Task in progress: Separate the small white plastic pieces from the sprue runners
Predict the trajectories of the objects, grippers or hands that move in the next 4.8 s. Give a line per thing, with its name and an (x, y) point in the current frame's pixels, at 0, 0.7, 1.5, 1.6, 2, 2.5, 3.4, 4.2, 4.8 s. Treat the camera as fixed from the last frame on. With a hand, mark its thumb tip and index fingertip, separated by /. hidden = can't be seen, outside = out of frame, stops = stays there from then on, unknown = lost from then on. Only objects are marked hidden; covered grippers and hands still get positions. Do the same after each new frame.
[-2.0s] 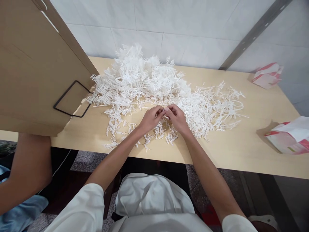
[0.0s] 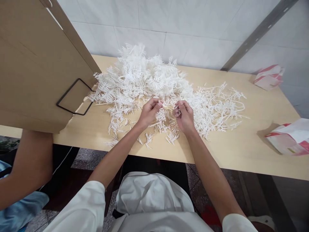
white plastic sprue runner, mostly stripped: (167, 110) (167, 112) (165, 113) stops
left hand: (163, 103)/(161, 104) (161, 107)/(159, 110) (167, 111)/(163, 111) (167, 111)/(162, 114) (166, 111)/(166, 112) (166, 112)/(166, 113) (167, 115)/(168, 116) (168, 113)/(168, 115) (169, 112)/(166, 106)
right hand: (180, 101)/(177, 106) (171, 105)/(173, 103) (169, 108)/(166, 106) (169, 108)/(166, 106) (168, 112)/(165, 109) (169, 112)/(166, 111) (169, 116)/(169, 118) (170, 108)/(171, 118) (166, 109)/(165, 111)

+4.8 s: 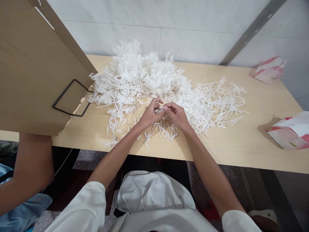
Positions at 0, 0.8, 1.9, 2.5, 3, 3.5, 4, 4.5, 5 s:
left hand: (167, 110)/(164, 103) (167, 109)/(164, 112) (161, 111)/(160, 113) (162, 112)/(164, 108) (164, 109)/(162, 114) (160, 109)/(160, 113) (159, 103)/(160, 100) (164, 110)/(161, 114) (161, 105)/(159, 110)
right hand: (163, 107)/(163, 109) (167, 106)/(167, 111) (170, 106)/(173, 116) (162, 108)/(164, 112) (164, 107)/(164, 109) (170, 104)/(169, 109) (168, 104)/(164, 103) (167, 106)/(163, 106) (171, 103)/(166, 101)

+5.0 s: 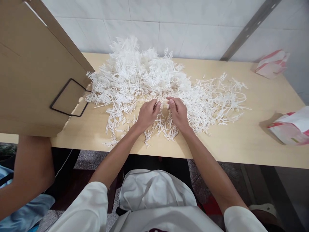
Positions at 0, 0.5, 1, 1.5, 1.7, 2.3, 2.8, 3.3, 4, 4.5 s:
left hand: (161, 103)/(159, 108) (162, 110)/(163, 113) (159, 110)/(160, 113) (163, 108)/(160, 112) (160, 109)/(158, 112) (160, 106)/(162, 109) (157, 111)/(162, 112) (161, 105)/(161, 109) (160, 109)/(162, 111) (159, 108)/(161, 110)
right hand: (171, 100)/(166, 99) (167, 108)/(168, 112) (167, 111)/(170, 115) (165, 106)/(164, 110) (168, 107)/(169, 112) (161, 109)/(162, 114) (164, 113)/(162, 112) (164, 109)/(162, 109) (165, 115)/(164, 116) (164, 113)/(167, 118)

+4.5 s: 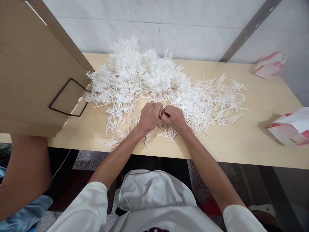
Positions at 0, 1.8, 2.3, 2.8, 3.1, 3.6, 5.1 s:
white plastic sprue runner, mostly stripped: (162, 114) (161, 106) (158, 102) (156, 101) (159, 106) (174, 102) (171, 94)
left hand: (159, 108)/(160, 110) (160, 103)/(160, 103) (157, 100)/(154, 94) (154, 98)/(153, 99) (153, 96)/(153, 96) (164, 105)/(151, 84) (156, 90)/(153, 90)

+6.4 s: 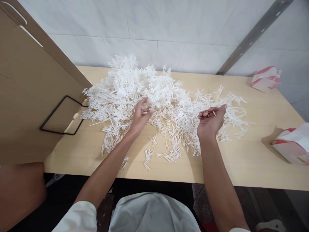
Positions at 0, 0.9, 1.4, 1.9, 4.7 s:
white plastic sprue runner full of sprigs: (162, 90) (158, 85) (183, 61) (174, 88) (164, 100)
left hand: (153, 111)/(148, 99) (162, 127)/(165, 120) (160, 119)/(155, 101) (151, 109)/(151, 103) (165, 122)/(158, 120)
right hand: (231, 105)/(211, 110) (170, 61)/(169, 66) (219, 0)/outside (206, 78)/(190, 74) (181, 204)/(173, 201)

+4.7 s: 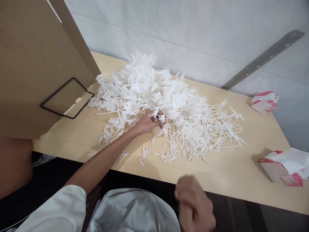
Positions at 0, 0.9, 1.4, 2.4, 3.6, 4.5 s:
white plastic sprue runner full of sprigs: (171, 102) (173, 103) (176, 103) (176, 102) (176, 102) (178, 105)
left hand: (169, 123)/(162, 119) (162, 121)/(160, 117) (162, 126)/(166, 121) (169, 123)/(162, 111) (163, 123)/(158, 119) (169, 126)/(162, 121)
right hand: (173, 202)/(168, 198) (163, 123)/(163, 123) (165, 127)/(168, 130) (164, 124)/(166, 124) (162, 126)/(164, 130) (166, 129)/(168, 133)

